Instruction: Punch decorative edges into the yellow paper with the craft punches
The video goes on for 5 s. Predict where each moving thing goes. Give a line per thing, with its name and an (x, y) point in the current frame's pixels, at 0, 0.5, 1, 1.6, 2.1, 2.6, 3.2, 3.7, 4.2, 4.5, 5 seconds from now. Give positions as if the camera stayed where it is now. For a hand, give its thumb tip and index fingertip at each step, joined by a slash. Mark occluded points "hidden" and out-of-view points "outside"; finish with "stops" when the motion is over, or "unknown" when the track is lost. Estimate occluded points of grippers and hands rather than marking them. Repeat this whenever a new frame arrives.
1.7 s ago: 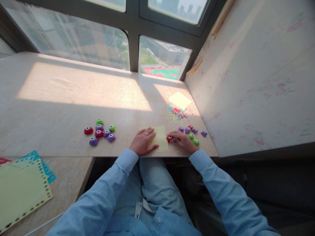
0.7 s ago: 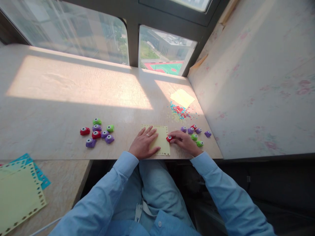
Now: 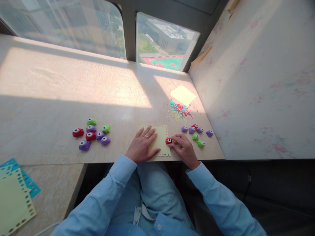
right hand: (170, 143)/(169, 139) (171, 145)/(168, 141) (171, 144)/(168, 140) (174, 142)/(174, 139) (169, 138)/(174, 142) (166, 141)/(172, 143) (170, 136)/(176, 143) (165, 138)/(175, 142) (166, 138)/(173, 141) (167, 138)/(173, 141) (167, 139)/(171, 139)

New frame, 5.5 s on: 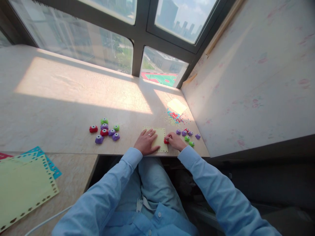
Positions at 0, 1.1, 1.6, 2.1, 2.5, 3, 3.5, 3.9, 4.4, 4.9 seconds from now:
red craft punch: (166, 140) (171, 138) (174, 137) (154, 150) (140, 144) (137, 138) stops
left hand: (159, 146)/(158, 137) (159, 146)/(157, 136) (155, 139)/(156, 135) (158, 155)/(156, 148) (142, 146)/(141, 142) (138, 139)/(137, 136) stops
right hand: (165, 138)/(167, 139) (171, 141)/(168, 138) (173, 138)/(174, 137) (155, 147)/(156, 150) (152, 152)/(152, 149) (171, 143)/(172, 140) (166, 138)/(166, 137) (164, 138)/(165, 136) (165, 138)/(165, 136) (166, 135)/(167, 134)

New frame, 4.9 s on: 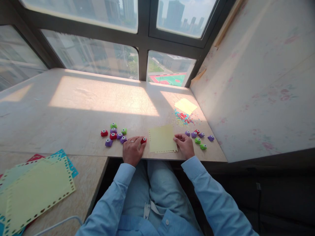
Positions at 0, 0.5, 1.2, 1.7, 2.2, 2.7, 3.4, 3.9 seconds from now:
yellow paper with punched edges: (163, 139) (162, 138) (159, 138) stops
left hand: (145, 142)/(144, 138) (142, 142)/(143, 137) (145, 142)/(144, 138) (144, 142)/(144, 139) (144, 143)/(144, 141) (144, 142)/(144, 140) (140, 138)/(138, 136) (145, 133)/(141, 139)
right hand: (173, 137)/(174, 136) (172, 137)/(173, 136) (169, 136)/(170, 136) (165, 143)/(163, 136) (164, 145)/(161, 138) (164, 145)/(161, 137) (168, 141)/(166, 133) (169, 140)/(168, 133)

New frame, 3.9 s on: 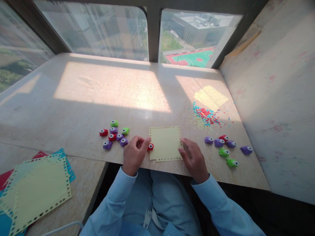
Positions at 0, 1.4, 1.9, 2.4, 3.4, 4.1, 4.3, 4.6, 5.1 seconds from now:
red craft punch: (150, 147) (149, 143) (145, 143) (140, 143) (127, 144) stops
right hand: (181, 149)/(180, 140) (187, 148)/(183, 143) (183, 149)/(179, 143) (180, 151)/(174, 149) (185, 150)/(179, 145) (190, 146)/(187, 140) (190, 146)/(185, 140) (188, 148)/(183, 142) (185, 147)/(185, 139)

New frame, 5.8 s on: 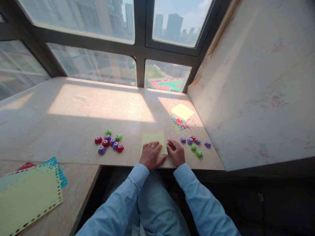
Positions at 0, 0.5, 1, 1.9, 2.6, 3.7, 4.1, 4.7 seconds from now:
purple craft punch: (190, 141) (190, 141) (190, 141) (190, 141) (195, 131) (170, 143) (167, 144) (168, 145)
right hand: (167, 145)/(167, 141) (180, 145)/(179, 142) (197, 142)/(193, 139) (190, 141)/(190, 140) (199, 132)/(199, 130) (171, 145)/(167, 141) (169, 145)/(165, 142) (170, 147)/(168, 144)

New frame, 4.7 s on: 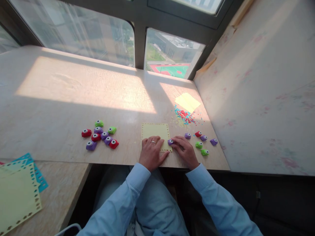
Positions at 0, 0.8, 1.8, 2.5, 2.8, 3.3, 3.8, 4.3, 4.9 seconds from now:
right hand: (173, 144)/(171, 140) (173, 143)/(172, 139) (173, 143)/(171, 139) (176, 139)/(176, 137) (172, 137)/(174, 137) (169, 138)/(174, 138) (170, 140)/(171, 136) (170, 140)/(172, 136) (170, 143)/(169, 138)

